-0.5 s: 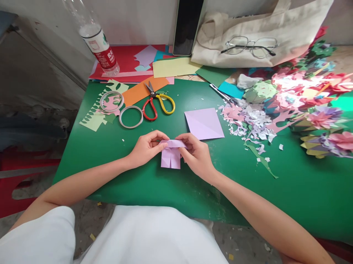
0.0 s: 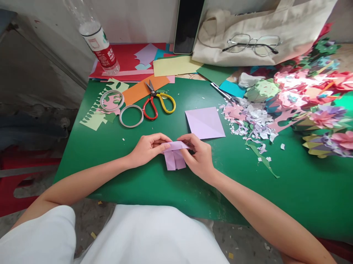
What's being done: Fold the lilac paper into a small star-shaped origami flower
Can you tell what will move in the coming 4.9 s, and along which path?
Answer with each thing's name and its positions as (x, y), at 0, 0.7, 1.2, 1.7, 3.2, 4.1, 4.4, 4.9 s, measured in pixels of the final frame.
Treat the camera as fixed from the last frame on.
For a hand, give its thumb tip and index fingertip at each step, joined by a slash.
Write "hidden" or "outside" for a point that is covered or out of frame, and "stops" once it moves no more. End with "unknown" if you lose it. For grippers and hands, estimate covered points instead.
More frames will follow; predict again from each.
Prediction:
folded lilac origami paper: (175, 155) (178, 150) (178, 151) (176, 152) (176, 158) (178, 159) (175, 142) (173, 137)
left hand: (173, 144)/(172, 143) (172, 148)/(173, 148) (173, 151)/(173, 151) (170, 151)/(169, 149) (168, 149)/(172, 151) (170, 154)/(175, 156) (170, 146)/(171, 136) (169, 141)/(167, 130)
right hand: (184, 147)/(178, 143) (188, 145)/(177, 141) (186, 144)/(179, 141) (178, 142)/(179, 145) (178, 138)/(179, 142) (180, 137)/(181, 139) (189, 135)/(193, 133) (186, 138)/(185, 137)

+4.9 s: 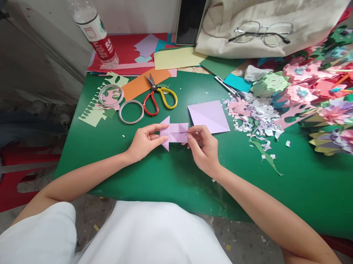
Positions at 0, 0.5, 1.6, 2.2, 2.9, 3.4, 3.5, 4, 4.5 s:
folded lilac origami paper: (175, 133) (174, 135) (171, 137) (169, 144) (174, 143) (176, 141) (177, 142) (176, 145) (176, 146)
left hand: (171, 138)/(169, 126) (167, 141)/(175, 137) (170, 141)/(161, 127) (171, 139)/(166, 139) (173, 144)/(175, 138) (172, 138)/(172, 141) (172, 138)/(171, 141) (175, 141)/(169, 147) (172, 141)/(164, 148)
right hand: (188, 134)/(187, 134) (179, 143)/(178, 126) (177, 147)/(173, 143) (174, 148)/(173, 149) (180, 138)/(181, 140) (185, 133)/(185, 139) (185, 134)/(186, 140) (185, 136)/(187, 143) (185, 137)/(188, 144)

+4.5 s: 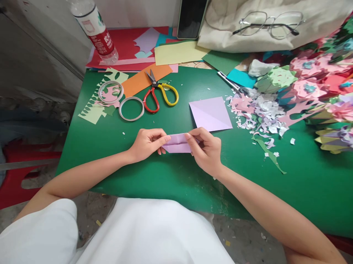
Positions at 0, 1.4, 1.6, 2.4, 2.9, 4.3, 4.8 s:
folded lilac origami paper: (177, 143) (170, 146) (170, 144) (174, 147) (176, 151) (174, 154) (173, 155)
left hand: (173, 138)/(165, 145) (172, 139)/(167, 144) (170, 136)/(171, 140) (173, 141)/(169, 145) (174, 143)/(176, 146) (172, 142)/(172, 148) (172, 142)/(172, 148)
right hand: (186, 134)/(189, 141) (174, 144)/(179, 138) (174, 145)/(179, 139) (182, 141)/(177, 138) (183, 141)/(174, 141) (183, 143)/(175, 144) (179, 143)/(174, 144)

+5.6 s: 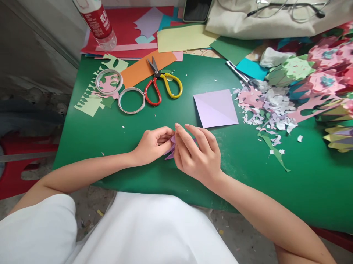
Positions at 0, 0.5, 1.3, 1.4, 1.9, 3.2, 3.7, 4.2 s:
folded lilac origami paper: (172, 148) (170, 148) (176, 144) (176, 144) (176, 148) (176, 151) (178, 151) (176, 139)
left hand: (174, 142)/(178, 139) (176, 135)/(177, 135) (175, 135)/(173, 134) (175, 136)/(173, 134) (178, 140)/(175, 141) (179, 146)/(167, 154) (176, 138)/(170, 148) (174, 130)/(169, 139)
right hand: (176, 143)/(174, 137) (173, 147)/(172, 130) (184, 133)/(188, 142) (182, 134)/(186, 143) (183, 136)/(184, 144) (180, 139)/(183, 147) (182, 138)/(183, 138) (184, 134)/(186, 138)

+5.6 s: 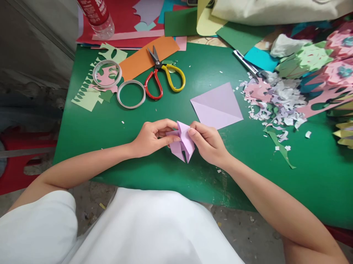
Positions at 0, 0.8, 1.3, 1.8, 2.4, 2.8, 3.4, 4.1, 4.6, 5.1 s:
folded lilac origami paper: (183, 142) (176, 149) (176, 149) (179, 150) (177, 147) (176, 146) (176, 147) (180, 146) (181, 145) (185, 139)
left hand: (182, 138)/(180, 131) (172, 131)/(178, 133) (176, 137)/(180, 137) (176, 140)/(183, 137) (181, 137)/(178, 136) (184, 135)/(175, 136) (181, 133)/(175, 137) (181, 134)/(176, 138) (182, 136)/(173, 140) (183, 138)/(174, 139)
right hand: (188, 128)/(192, 141) (181, 136)/(190, 147) (181, 136)/(189, 147) (183, 135)/(189, 145) (184, 136)/(183, 143) (183, 136)/(185, 143) (183, 140)/(183, 145) (184, 134)/(187, 143) (182, 132)/(186, 141) (196, 127)/(187, 137)

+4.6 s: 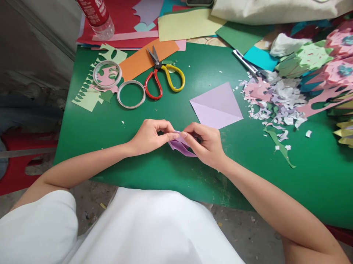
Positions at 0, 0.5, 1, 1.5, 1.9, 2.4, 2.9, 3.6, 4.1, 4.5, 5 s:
folded lilac origami paper: (181, 144) (185, 138) (181, 131) (180, 131) (180, 132) (182, 137) (178, 141) (174, 143) (176, 141) (180, 141) (179, 142)
left hand: (181, 136)/(173, 140) (182, 138)/(173, 139) (179, 129)/(173, 133) (177, 121)/(168, 134) (177, 120)/(163, 135) (184, 132)/(184, 133) (180, 129)/(182, 135) (181, 127)/(180, 135) (182, 136)/(186, 134) (179, 135)/(183, 134) (174, 133)/(178, 138)
right hand: (181, 132)/(186, 141) (195, 127)/(187, 137) (183, 131)/(184, 131) (185, 130)/(186, 124) (185, 131)/(185, 123) (193, 129)/(185, 128) (188, 132)/(178, 130) (180, 134)/(174, 135) (184, 136)/(177, 131) (188, 131)/(184, 131) (184, 130)/(187, 135)

